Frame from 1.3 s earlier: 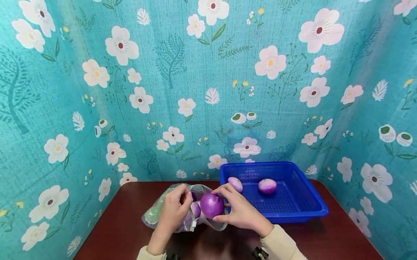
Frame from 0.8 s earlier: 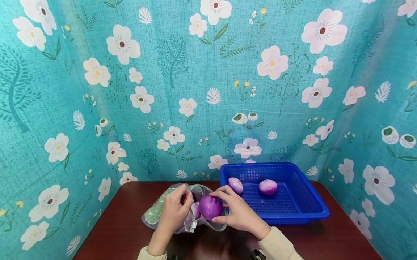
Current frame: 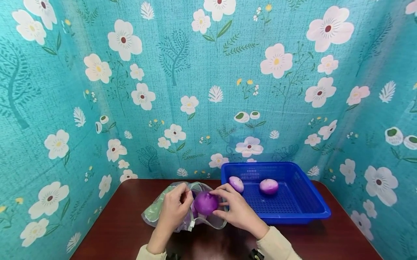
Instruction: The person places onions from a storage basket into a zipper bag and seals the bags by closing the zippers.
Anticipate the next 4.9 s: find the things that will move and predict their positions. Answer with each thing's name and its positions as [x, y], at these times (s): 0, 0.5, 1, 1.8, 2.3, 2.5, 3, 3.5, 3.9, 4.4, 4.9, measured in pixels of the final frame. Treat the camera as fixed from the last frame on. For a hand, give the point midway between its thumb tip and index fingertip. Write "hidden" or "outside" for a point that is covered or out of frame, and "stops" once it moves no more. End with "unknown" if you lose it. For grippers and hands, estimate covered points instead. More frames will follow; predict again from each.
dark purple onion: [206, 204] [209, 214] stops
round purple-white onion: [268, 186] [268, 186] [268, 186] [268, 186] [268, 186] [268, 186] [267, 186] [267, 182] [260, 171] [246, 176] [237, 187]
right hand: [215, 204] [214, 206] [218, 203] [261, 171] [270, 171] [269, 175] [268, 183] [269, 180] [260, 168] [247, 175] [237, 188]

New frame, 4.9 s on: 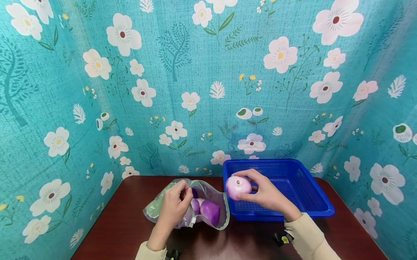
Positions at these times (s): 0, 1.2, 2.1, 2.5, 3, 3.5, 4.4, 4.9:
round purple-white onion: [238, 187] [232, 193] [237, 192] [236, 191] [228, 199] [208, 199] [200, 193] hidden
right hand: [239, 187] [232, 193] [237, 190] [236, 190] [229, 198] [206, 200] [199, 194] [195, 195]

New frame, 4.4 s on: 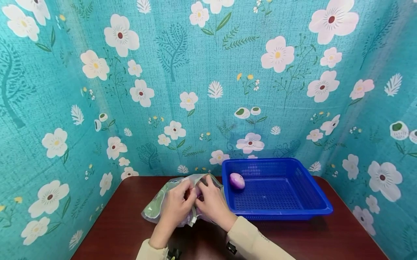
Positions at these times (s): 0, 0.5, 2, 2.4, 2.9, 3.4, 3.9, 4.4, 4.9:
oval purple-white onion: [237, 181] [237, 181] [237, 181] [237, 181] [238, 180] [238, 181] [237, 175] [234, 169] [230, 178]
right hand: [198, 194] [194, 194] [239, 165] [241, 174] [241, 181] [240, 181] [239, 174] [236, 168] [232, 178]

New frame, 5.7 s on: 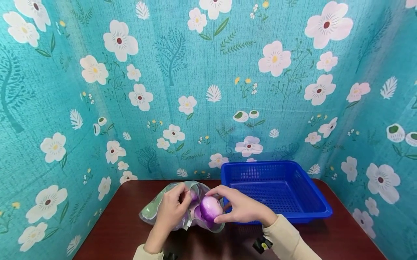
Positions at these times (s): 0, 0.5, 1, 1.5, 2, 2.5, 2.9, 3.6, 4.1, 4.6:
oval purple-white onion: [211, 209] [200, 206] [196, 204] [194, 203] [193, 205] [193, 206] stops
right hand: [213, 208] [199, 206] [194, 206] [192, 204] [192, 206] [193, 205] [207, 209] [224, 199] [222, 202] [222, 198]

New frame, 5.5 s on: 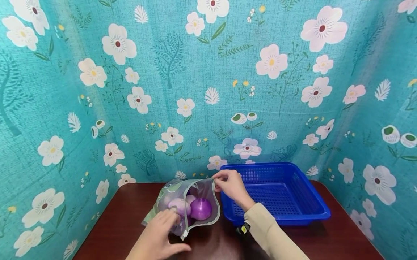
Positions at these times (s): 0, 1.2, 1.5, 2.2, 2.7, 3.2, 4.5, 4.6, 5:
clear zipper bag: [186, 204] [188, 190] [187, 189] [188, 188] [186, 186] [186, 187] [185, 193] stops
dark purple onion: [201, 209] [193, 191] [193, 186] [193, 187] [194, 184] hidden hidden hidden [172, 202]
left hand: [189, 235] [174, 201] [172, 196] [174, 194] [174, 189] [174, 187] [173, 186] [173, 186] [168, 185]
right hand: [218, 181] [222, 164] [221, 159] [220, 160] [207, 162] [181, 182] [176, 186] [176, 186] [182, 184]

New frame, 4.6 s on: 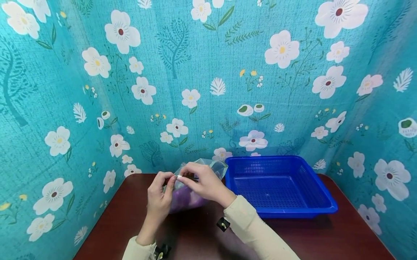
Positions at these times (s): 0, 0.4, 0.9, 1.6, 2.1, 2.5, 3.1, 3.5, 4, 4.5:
clear zipper bag: [191, 186] [188, 187] [186, 189] [184, 189] [181, 189] [180, 189] [178, 190] [178, 190] [181, 193] [187, 199]
dark purple onion: hidden [177, 197] [176, 195] [172, 195] [170, 194] [169, 194] [167, 195] [167, 196] [169, 200] hidden
left hand: [179, 179] [174, 177] [169, 178] [160, 177] [153, 176] [151, 177] [148, 178] [149, 179] [153, 182] [172, 194]
right hand: [182, 179] [188, 177] [197, 177] [208, 174] [213, 172] [216, 172] [223, 171] [223, 170] [221, 172] [215, 178]

